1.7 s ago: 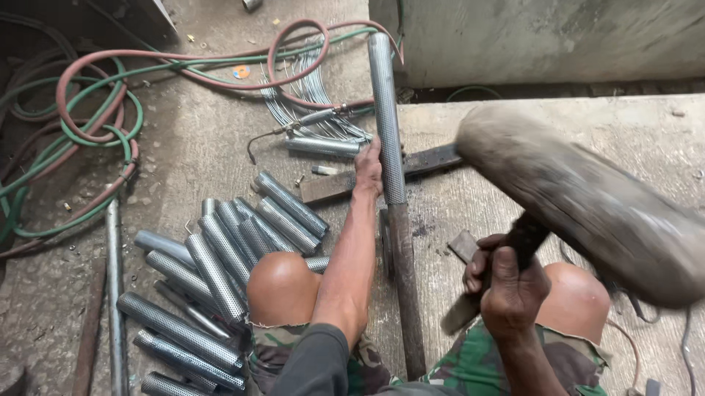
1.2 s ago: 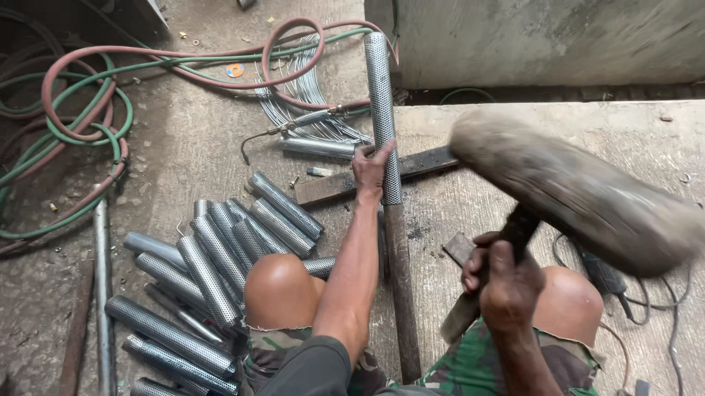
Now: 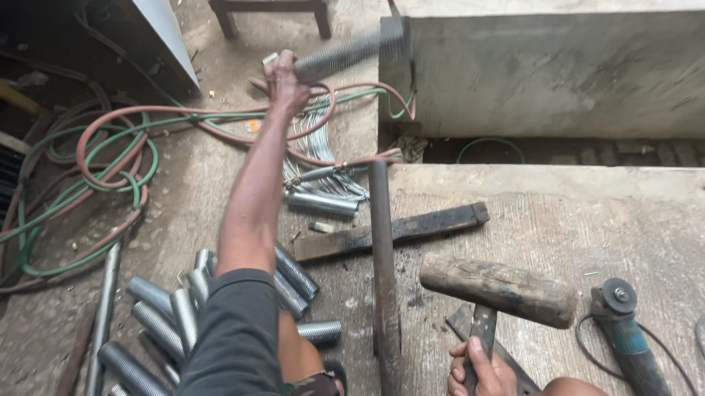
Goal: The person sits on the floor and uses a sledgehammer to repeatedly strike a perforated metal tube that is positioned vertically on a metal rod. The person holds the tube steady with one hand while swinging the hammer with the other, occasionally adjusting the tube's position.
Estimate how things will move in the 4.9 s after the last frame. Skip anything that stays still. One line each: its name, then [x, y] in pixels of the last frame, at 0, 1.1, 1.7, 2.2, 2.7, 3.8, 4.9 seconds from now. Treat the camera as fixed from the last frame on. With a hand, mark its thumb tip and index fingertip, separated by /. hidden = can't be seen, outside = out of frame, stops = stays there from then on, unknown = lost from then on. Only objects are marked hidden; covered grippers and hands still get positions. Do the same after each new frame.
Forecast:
wooden mallet: [492, 297] [484, 305] [505, 318] [524, 330] [533, 327] [560, 339] [447, 289]
long perforated metal tube: [336, 57] [321, 102] [352, 100] [376, 146] [384, 195] [385, 191] [381, 188]
left hand: [299, 94]/[301, 69] [316, 102]/[311, 84] [379, 88]/[360, 82] [381, 135]/[373, 114] [404, 194]/[394, 194] [400, 184]/[381, 183] [406, 212]/[376, 209]

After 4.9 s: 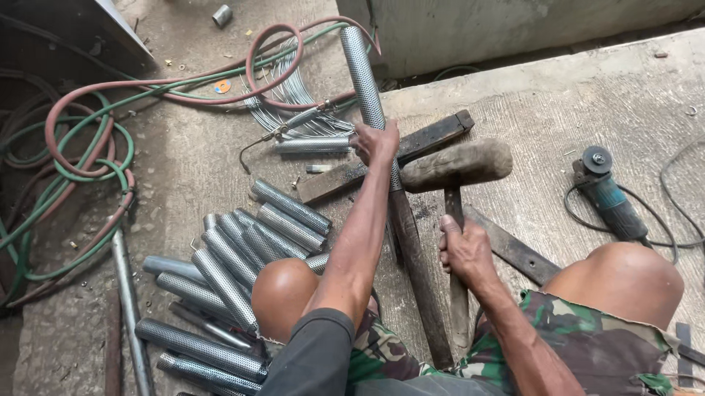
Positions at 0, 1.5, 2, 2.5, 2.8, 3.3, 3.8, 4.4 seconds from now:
wooden mallet: [454, 176] [545, 195] [428, 179] [512, 177] [547, 127] [504, 121] [459, 107] [453, 70]
left hand: [400, 124]/[369, 131] [354, 116]/[386, 128] [406, 120]/[378, 134] [365, 114]/[386, 132] [358, 120]/[392, 128] [357, 122]/[390, 130] [368, 123]/[395, 135] [361, 123]/[397, 134]
right hand: [450, 221]/[444, 238] [484, 222]/[468, 224] [423, 227]/[431, 238] [474, 208]/[462, 215] [509, 195]/[485, 209] [477, 182]/[461, 200] [449, 169]/[440, 200] [440, 141]/[431, 159]

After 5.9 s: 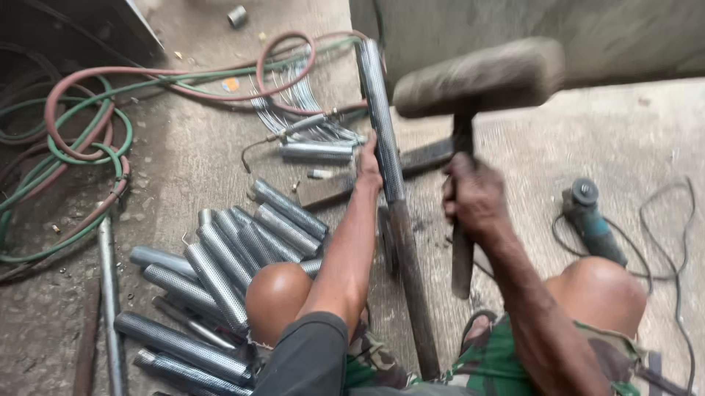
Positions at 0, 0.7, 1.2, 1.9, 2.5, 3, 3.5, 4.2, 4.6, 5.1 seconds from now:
wooden mallet: [474, 90] [539, 159] [436, 182] [470, 164] [455, 113] [438, 140] [566, 174] [452, 184] [469, 194] [466, 173]
left hand: [378, 130]/[394, 144] [373, 126]/[391, 143] [410, 139]/[386, 154] [380, 133]/[390, 153] [370, 138]/[388, 155] [365, 130]/[375, 149] [387, 127]/[389, 150] [377, 131]/[392, 144] [370, 130]/[389, 144] [398, 133]/[384, 141]
right hand: [453, 163]/[444, 180] [488, 215]/[471, 215] [431, 234]/[434, 244] [464, 214]/[448, 235] [444, 184]/[433, 199] [436, 186]/[429, 204] [506, 213]/[476, 214] [447, 234]/[435, 251] [467, 231]/[451, 244] [461, 224]/[449, 241]

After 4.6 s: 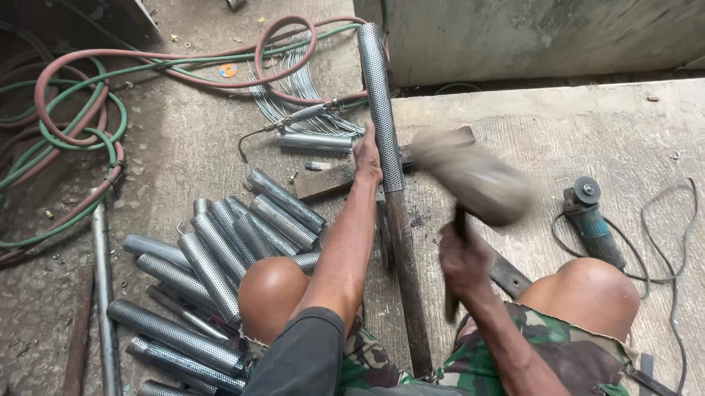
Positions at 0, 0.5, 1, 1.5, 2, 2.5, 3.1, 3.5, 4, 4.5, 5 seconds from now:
wooden mallet: [470, 187] [468, 166] [463, 168] [444, 159] [426, 115] [424, 101] [429, 81] [417, 64] [438, 73] [453, 73] [481, 63]
long perforated metal tube: [381, 108] [380, 101] [380, 107] [379, 115] [380, 120] [384, 115] [385, 123] [385, 123] [386, 114] [385, 110] [385, 108]
left hand: [371, 120]/[390, 134] [399, 123]/[385, 131] [383, 124]/[389, 137] [378, 130]/[390, 136] [378, 137]/[394, 138] [379, 143]/[392, 141] [383, 142]/[396, 141] [382, 149]/[394, 150] [397, 148]/[396, 150] [414, 169]/[406, 161] [419, 163]/[405, 157]
right hand: [467, 225]/[451, 237] [461, 218]/[449, 234] [461, 216]/[444, 235] [441, 208]/[434, 225] [428, 165]/[422, 185] [424, 151]/[420, 174] [434, 129]/[429, 156] [426, 116]/[423, 136] [433, 125]/[427, 149] [438, 135]/[430, 155] [449, 132]/[441, 152]

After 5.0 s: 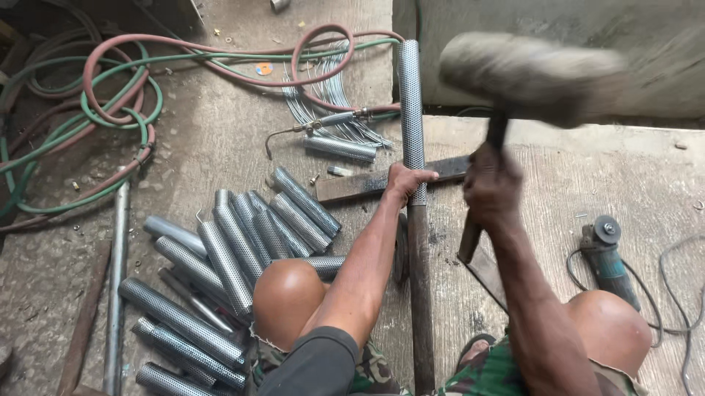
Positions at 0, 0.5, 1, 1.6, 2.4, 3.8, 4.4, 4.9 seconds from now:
wooden mallet: [520, 90] [492, 99] [462, 111] [479, 91] [457, 180] [492, 211] [495, 209] [528, 208]
long perforated metal tube: [413, 122] [410, 125] [406, 123] [409, 123] [410, 116] [395, 20] [389, 14] outside
left hand: [440, 180]/[426, 172] [425, 191]/[421, 178] [431, 196]/[415, 188] [427, 187]/[419, 181] [383, 161]/[410, 172] outside/[418, 18] [406, 8]/[431, 35] [463, 12]/[444, 20]
right hand: [479, 152]/[467, 171] [486, 148]/[474, 169] [457, 160]/[453, 178] [475, 145]/[466, 167] [463, 231]/[460, 244] [480, 252]/[468, 264] [481, 245]/[467, 258] [501, 235]/[488, 249]

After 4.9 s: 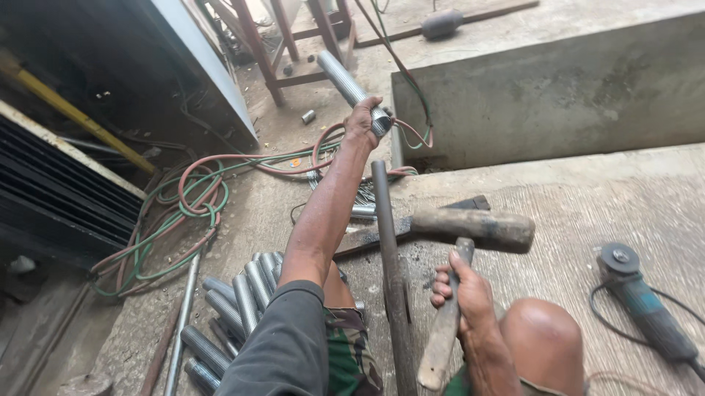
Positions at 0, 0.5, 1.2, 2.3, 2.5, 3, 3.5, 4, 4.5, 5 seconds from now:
wooden mallet: [470, 233] [468, 246] [466, 238] [402, 181] [452, 174] [415, 202] [426, 192] [461, 198] [485, 201] [414, 209]
long perforated metal tube: [355, 92] [334, 119] [363, 119] [379, 156] [381, 155] [380, 157] [382, 163] stops
left hand: [385, 102]/[377, 109] [368, 145]/[345, 152] [388, 142]/[377, 146] [373, 182]/[393, 195] [380, 180]/[397, 193] [390, 170]/[385, 183] [387, 178]/[390, 178] [378, 184]/[386, 186] [373, 185]/[385, 186] [399, 184]/[380, 192]
right hand: [452, 260]/[442, 274] [458, 269]/[447, 284] [451, 274]/[448, 290] [400, 230]/[405, 239] [414, 222]/[409, 225] [411, 243]/[418, 256] [414, 243]/[414, 251] [425, 241]/[420, 251] [431, 242]/[423, 252] [407, 255]/[413, 272]

